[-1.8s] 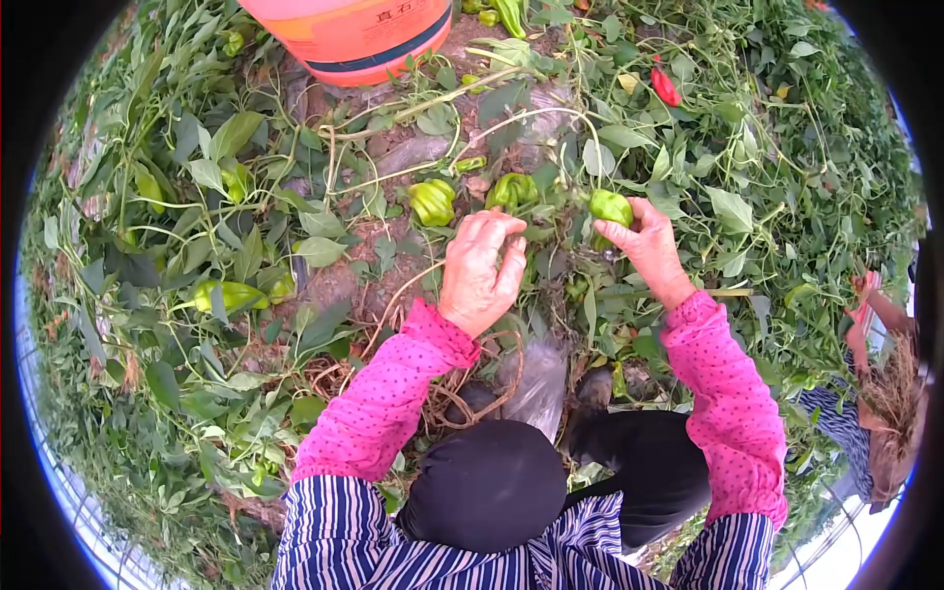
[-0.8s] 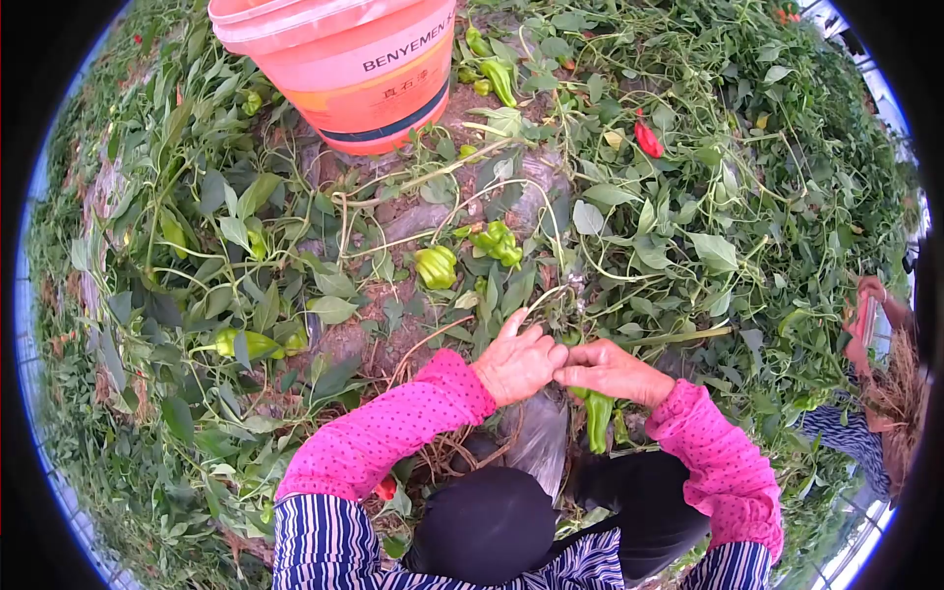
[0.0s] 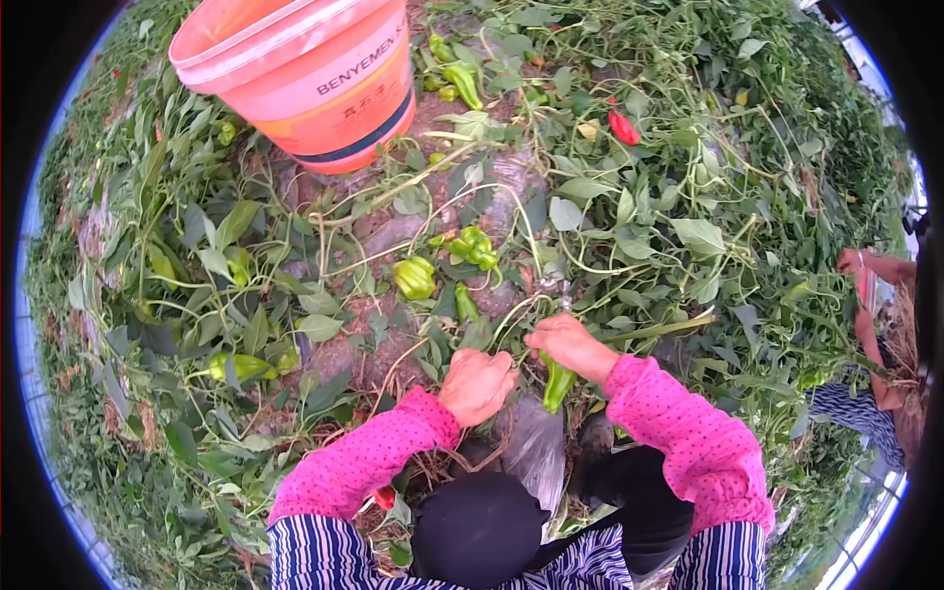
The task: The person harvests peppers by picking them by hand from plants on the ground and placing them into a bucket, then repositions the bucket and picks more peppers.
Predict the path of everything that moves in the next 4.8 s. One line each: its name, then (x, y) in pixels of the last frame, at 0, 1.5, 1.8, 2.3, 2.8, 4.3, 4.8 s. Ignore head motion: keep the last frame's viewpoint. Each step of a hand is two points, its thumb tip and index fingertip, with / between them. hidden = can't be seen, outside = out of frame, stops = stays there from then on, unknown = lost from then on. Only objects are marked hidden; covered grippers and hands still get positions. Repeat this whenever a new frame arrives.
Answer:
green pepper: (558, 382) (388, 446) (398, 384) (420, 283) (433, 369) hidden hidden
long green pepper: (465, 83) (463, 81) (498, 127) (487, 317) (455, 438) hidden hidden
left hand: (512, 379)/(497, 378) (404, 452)/(408, 434) (418, 398)/(431, 375) (436, 300)/(462, 269) (445, 399)/(469, 362) unknown
right hand: (537, 335)/(544, 347) (470, 111)/(466, 95) (534, 139)/(529, 133) (529, 342)/(522, 340) (474, 381)/(485, 348) (511, 393)/(526, 383) (509, 389)/(531, 379)

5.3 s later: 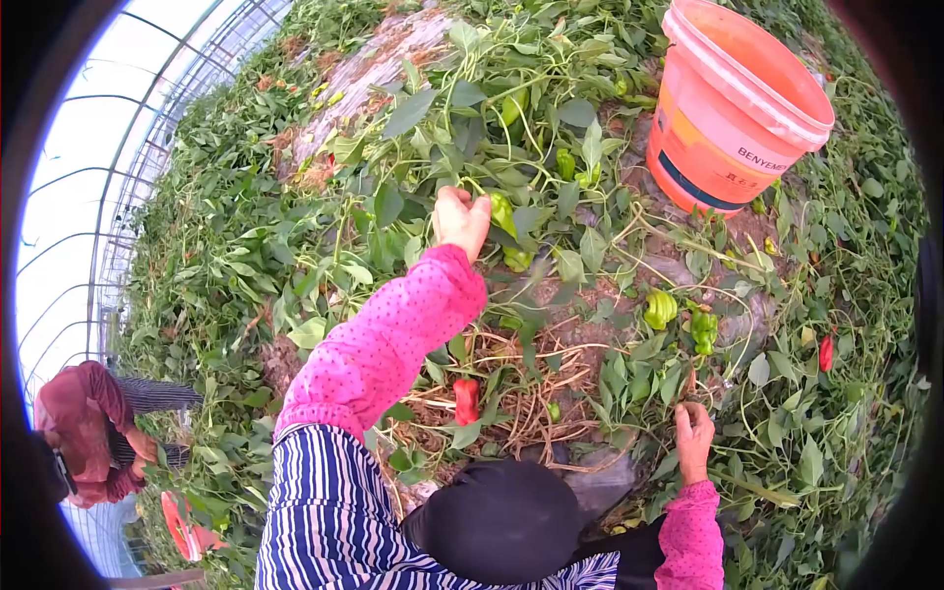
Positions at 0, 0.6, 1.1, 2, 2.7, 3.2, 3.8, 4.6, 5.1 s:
tapered green pepper: (501, 215) (503, 210) (501, 249) hidden (527, 373) (615, 312) (824, 108) hidden hidden
red pepper: (466, 401) (466, 401) (466, 401) (466, 401) (466, 401) (466, 401) (466, 401) (425, 421) (494, 421)
leafy pepper plant: (472, 147) (472, 147) (489, 160) (514, 196) (367, 283) (387, 322) (427, 247) (387, 297) (430, 305)
left hand: (487, 199)/(470, 202) (471, 192)/(477, 189) (472, 245)/(479, 239) (496, 287)/(505, 278) (355, 383)/(357, 369) (380, 457)/(391, 440) (417, 440)/(422, 431) (380, 336)/(392, 339) (442, 395)/(435, 386)
right hand: (680, 408)/(682, 408) (620, 314)/(622, 304) (496, 217)/(501, 215) (526, 331)/(543, 341) (518, 377)/(518, 355) (560, 367)/(560, 361) (831, 67)/(812, 60) (419, 416)/(404, 397) (451, 401)/(441, 391)

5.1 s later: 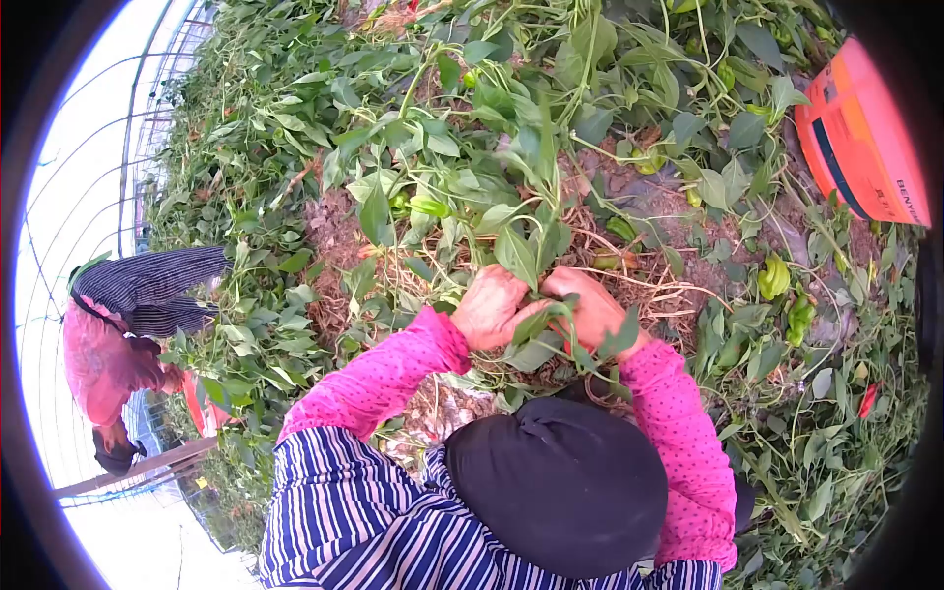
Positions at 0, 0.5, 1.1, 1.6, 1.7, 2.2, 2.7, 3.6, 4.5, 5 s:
red pepper: (583, 341) (671, 359) (426, 301) (353, 388) (297, 398) hidden hidden hidden hidden hidden
green pepper: hidden hidden hidden hidden hidden hidden hidden hidden (649, 360) (690, 349)
leafy pepper plant: (538, 184) (540, 177) (502, 150) (502, 150) (502, 150) (502, 150) (502, 150) (575, 67) (600, 63) (614, 66)
left hand: (543, 304)/(533, 288) (512, 320)/(506, 312) (425, 295)/(434, 286) (333, 374)/(340, 377) (284, 392)/(291, 394) (303, 368)/(305, 370) (682, 185)/(691, 171) (646, 166)/(639, 139) (679, 312)/(705, 272) (614, 139)/(587, 115)
right hand: (554, 315)/(542, 299) (675, 313)/(668, 319) (635, 263)/(627, 256) (702, 255)/(694, 256) (701, 259)/(695, 259) (701, 273)/(694, 274) (711, 348)/(705, 350) (713, 352)/(707, 351) (660, 301)/(655, 293) (703, 338)/(709, 328)

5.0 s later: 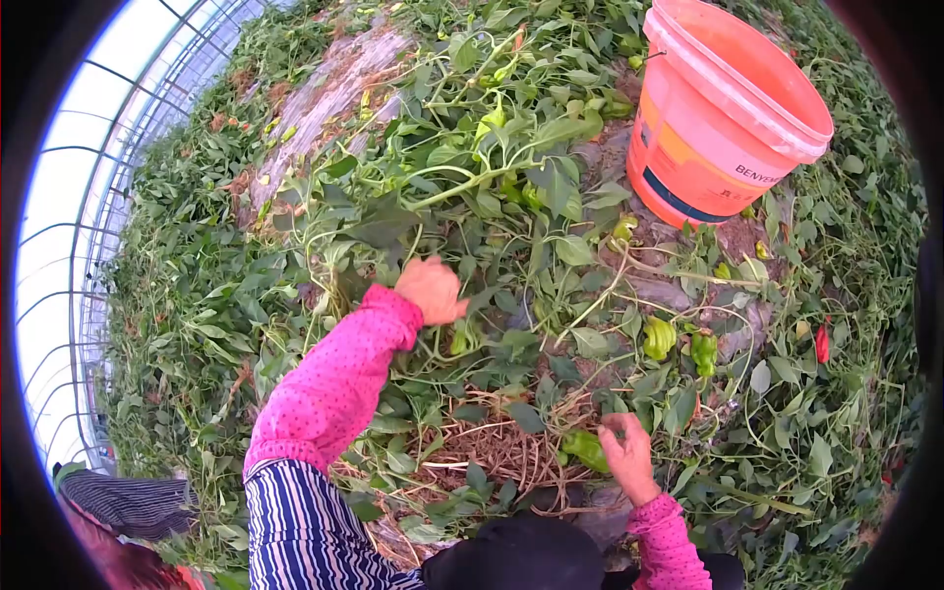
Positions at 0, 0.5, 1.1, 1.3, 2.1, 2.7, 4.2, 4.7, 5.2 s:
green pepper: (586, 450) (593, 408) stops
wrinkled green pepper: (462, 336) (391, 305) (387, 325) (403, 330) (447, 385) (486, 431) (611, 392) hidden hidden
glossy green pepper: (512, 187) (499, 212) (515, 230) (515, 230) (515, 230) (515, 230) (524, 246) (581, 387) hidden
leafy pepper plant: (428, 265) (373, 342) (381, 374) (377, 370) (352, 356) (384, 363) (459, 309) (456, 321) (473, 316)
left hand: (461, 310)/(435, 298) (434, 441)/(437, 423) (406, 428)/(431, 420) (433, 425)/(444, 428) (409, 340)/(408, 310) (375, 420)/(365, 422) (481, 242)/(487, 255) (480, 251)/(480, 266) (465, 246)/(469, 254)
right hand: (601, 431)/(606, 419) (444, 337)/(442, 299) (402, 328)/(420, 309) (370, 309)/(384, 288) (410, 375)/(406, 359) (462, 395)/(457, 379) (541, 262)/(545, 236) (543, 344)/(541, 346) (481, 289)/(491, 260)

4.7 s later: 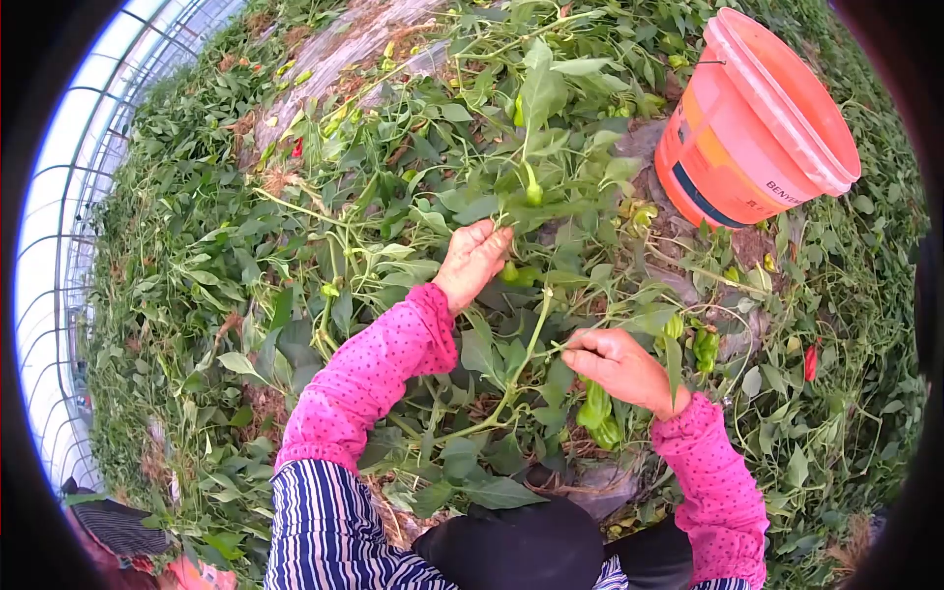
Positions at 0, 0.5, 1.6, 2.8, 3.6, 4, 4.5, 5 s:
leafy pepper plant: (487, 324) (488, 318) (512, 308) (424, 381) (448, 331) (444, 332) (467, 275) (454, 347)
left hand: (511, 238)/(508, 253) (494, 228)/(498, 238) (500, 346)/(500, 327) (425, 421)/(442, 413) (366, 263)/(358, 261) (361, 346)/(360, 324) (340, 269)/(349, 230) (328, 296)/(344, 267)
right hand: (570, 354)/(565, 354) (506, 279)/(521, 249) (539, 396)/(552, 400) (507, 398)/(485, 373) (507, 381)/(488, 360) (529, 392)/(513, 363) (584, 197)/(598, 137) (467, 434)/(462, 393)

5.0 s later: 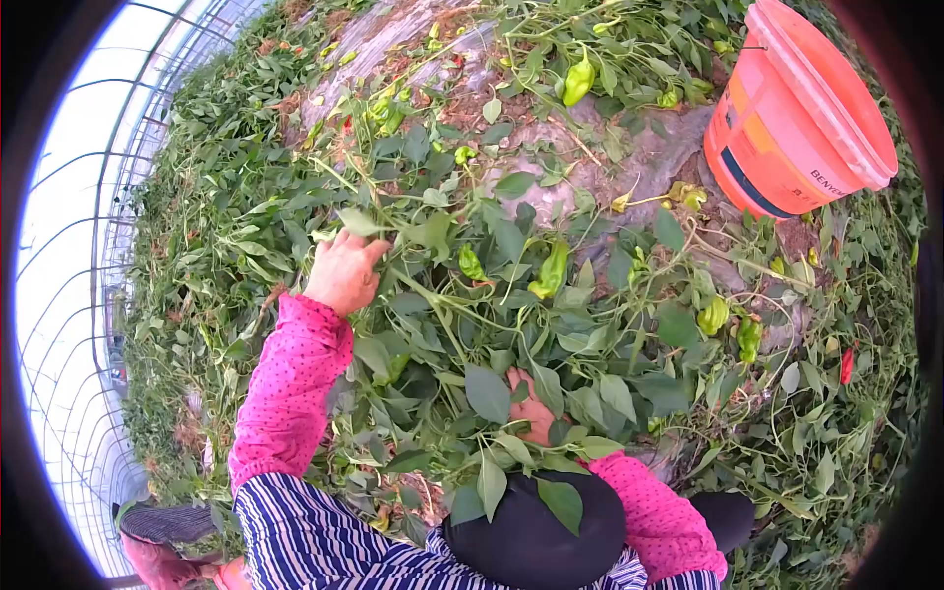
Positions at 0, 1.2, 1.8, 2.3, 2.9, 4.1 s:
light green pepper: (578, 81) (578, 81) (597, 224) (586, 273) hidden hidden
leafy pepper plant: (494, 332) (500, 397) stops
branching pepper plant: (590, 32) (581, 25) (559, 95) (516, 177) (531, 181) (463, 203)
left hand: (367, 277)/(383, 248) (537, 50)/(537, 15) (539, 166)/(537, 180) (482, 278)/(482, 246) (526, 347)/(517, 335) (457, 465)/(461, 448)
right hand: (500, 420)/(499, 379) (582, 425)/(572, 398) (531, 399)/(522, 365) (596, 309)/(615, 273) (625, 279)/(622, 259) (551, 247)/(566, 222)

